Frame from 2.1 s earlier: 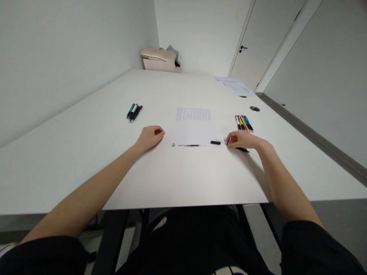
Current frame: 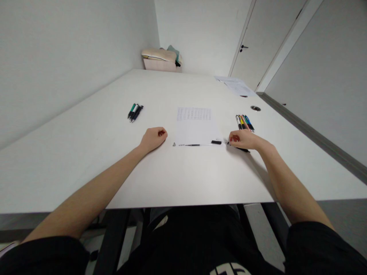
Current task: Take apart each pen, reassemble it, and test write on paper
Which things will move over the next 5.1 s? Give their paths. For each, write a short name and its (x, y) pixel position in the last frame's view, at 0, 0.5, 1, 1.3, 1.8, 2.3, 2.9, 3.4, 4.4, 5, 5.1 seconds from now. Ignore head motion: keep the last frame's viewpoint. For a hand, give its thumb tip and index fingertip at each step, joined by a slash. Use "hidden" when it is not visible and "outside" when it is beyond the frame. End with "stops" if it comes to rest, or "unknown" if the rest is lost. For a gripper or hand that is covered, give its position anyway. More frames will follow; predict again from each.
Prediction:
black and clear pen barrel: (237, 147) (234, 140) (227, 131) (227, 128) (230, 127) (231, 127) (227, 129) (218, 134) (212, 136) (216, 134) (216, 134)
black pen grip sleeve: (216, 142) (216, 142) (216, 142) (216, 142) (216, 142) (218, 142) (199, 130) (198, 132) (202, 136) (206, 133) (206, 133)
left hand: (166, 134)/(166, 136) (167, 134)/(167, 136) (166, 134)/(166, 136) (169, 130)/(169, 132) (213, 142)/(213, 139) (214, 141)/(215, 142) (196, 132)/(197, 131) (194, 134)/(196, 133) (200, 138)/(201, 137) (190, 134)/(192, 133) (189, 137)/(190, 138)
right hand: (232, 143)/(231, 143) (231, 142)/(231, 140) (226, 133)/(224, 131) (227, 130)/(224, 128) (229, 129)/(227, 126) (230, 129)/(227, 127) (226, 130)/(224, 128) (219, 135)/(216, 134) (212, 139)/(210, 137) (216, 136)/(214, 134) (216, 136)/(214, 134)

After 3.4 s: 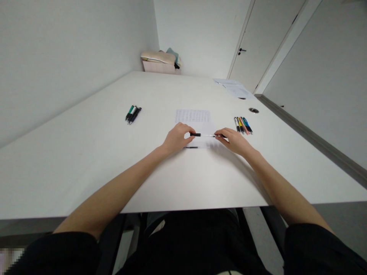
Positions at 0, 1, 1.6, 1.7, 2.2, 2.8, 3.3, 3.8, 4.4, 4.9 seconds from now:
black pen grip sleeve: (196, 134) (200, 138) (204, 136) (204, 135) (206, 133) (207, 133) (207, 133) (208, 132) (207, 133) (203, 136)
thin ink refill: (193, 147) (193, 147) (193, 147) (193, 147) (193, 147) (194, 150) (195, 151) (183, 132) (185, 133) (190, 135)
left hand: (192, 136)/(194, 135) (198, 140)/(199, 139) (188, 136)/(190, 135) (187, 140)/(188, 140) (188, 147)/(188, 147) (189, 147)/(190, 148) (189, 150)/(190, 152) (177, 133)/(178, 134) (179, 134)/(179, 135) (185, 135)/(185, 135)
right hand: (217, 138)/(214, 136) (210, 141)/(208, 140) (214, 138)/(212, 137) (215, 138)/(212, 136) (217, 137)/(214, 135) (217, 137)/(215, 134) (218, 136)/(215, 135) (218, 135)/(216, 133) (217, 136)/(216, 134) (213, 139)/(211, 137)

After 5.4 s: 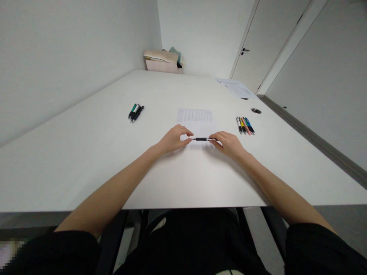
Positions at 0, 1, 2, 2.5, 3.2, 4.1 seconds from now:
small pen spring: (182, 146) (182, 146) (182, 146) (183, 147) (187, 135) (191, 137)
left hand: (191, 140)/(193, 137) (191, 140)/(191, 139) (178, 143)/(179, 143) (179, 147)/(179, 147) (184, 137)/(184, 137) (187, 138)/(189, 138)

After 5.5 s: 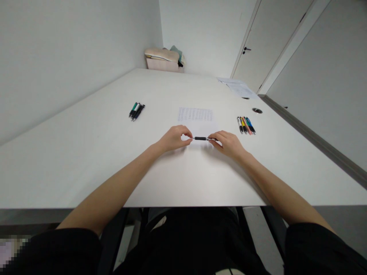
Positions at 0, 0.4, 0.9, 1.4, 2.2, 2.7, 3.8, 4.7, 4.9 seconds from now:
silver pen tip cone: hidden hidden hidden (176, 146) (186, 133) (193, 134) (195, 136) stops
left hand: (191, 140)/(192, 139) (191, 140)/(192, 140) (189, 136)/(188, 136) (175, 146)/(176, 144) (187, 135)/(185, 133) (194, 137)/(192, 133) (197, 139)/(195, 136) stops

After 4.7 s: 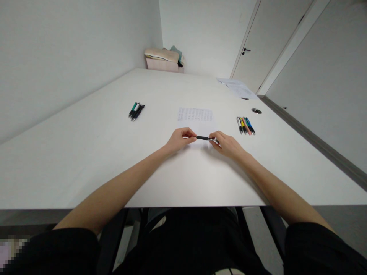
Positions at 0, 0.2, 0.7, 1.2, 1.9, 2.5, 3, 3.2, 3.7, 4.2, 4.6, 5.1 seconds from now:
black and clear pen barrel: (211, 139) (211, 139) (212, 138) (212, 139) (212, 137) (211, 137) (211, 138) (211, 139) (211, 139) (212, 132) (213, 126) (216, 129)
black pen grip sleeve: (202, 137) (202, 138) (203, 137) (203, 138) (203, 136) (203, 137) (203, 137) (204, 138) (203, 138) (201, 133) (202, 130) (205, 133)
right hand: (212, 142)/(209, 139) (211, 142)/(209, 139) (212, 141)/(209, 138) (213, 140)/(210, 139) (211, 140)/(210, 136) (211, 140)/(210, 137) (211, 140)/(209, 138) (211, 140)/(209, 138) (211, 140)/(209, 138) (225, 125)/(225, 119) (242, 115)/(221, 121) (243, 115)/(225, 126)

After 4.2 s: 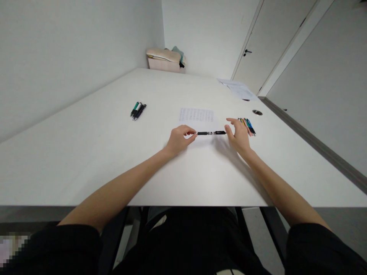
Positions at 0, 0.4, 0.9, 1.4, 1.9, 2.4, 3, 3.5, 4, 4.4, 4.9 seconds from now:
black and clear pen barrel: (213, 133) (214, 127) (217, 130) (222, 131) stops
black pen grip sleeve: (202, 133) (203, 130) (206, 134) (212, 134) stops
silver pen tip cone: (196, 134) (199, 134) (203, 135) stops
left hand: (196, 135)/(196, 134) (198, 133)/(196, 134) (203, 138)/(200, 137) (195, 132)/(203, 137) stops
right hand: (226, 126)/(226, 120) (243, 116)/(222, 121) (245, 117)/(226, 127) (249, 117)/(235, 128) (243, 123)/(234, 129) (241, 124)/(235, 130) (244, 123)/(235, 129) (242, 122)/(234, 129) (244, 122)/(235, 129) (245, 122)/(235, 129) (241, 124)/(235, 130)

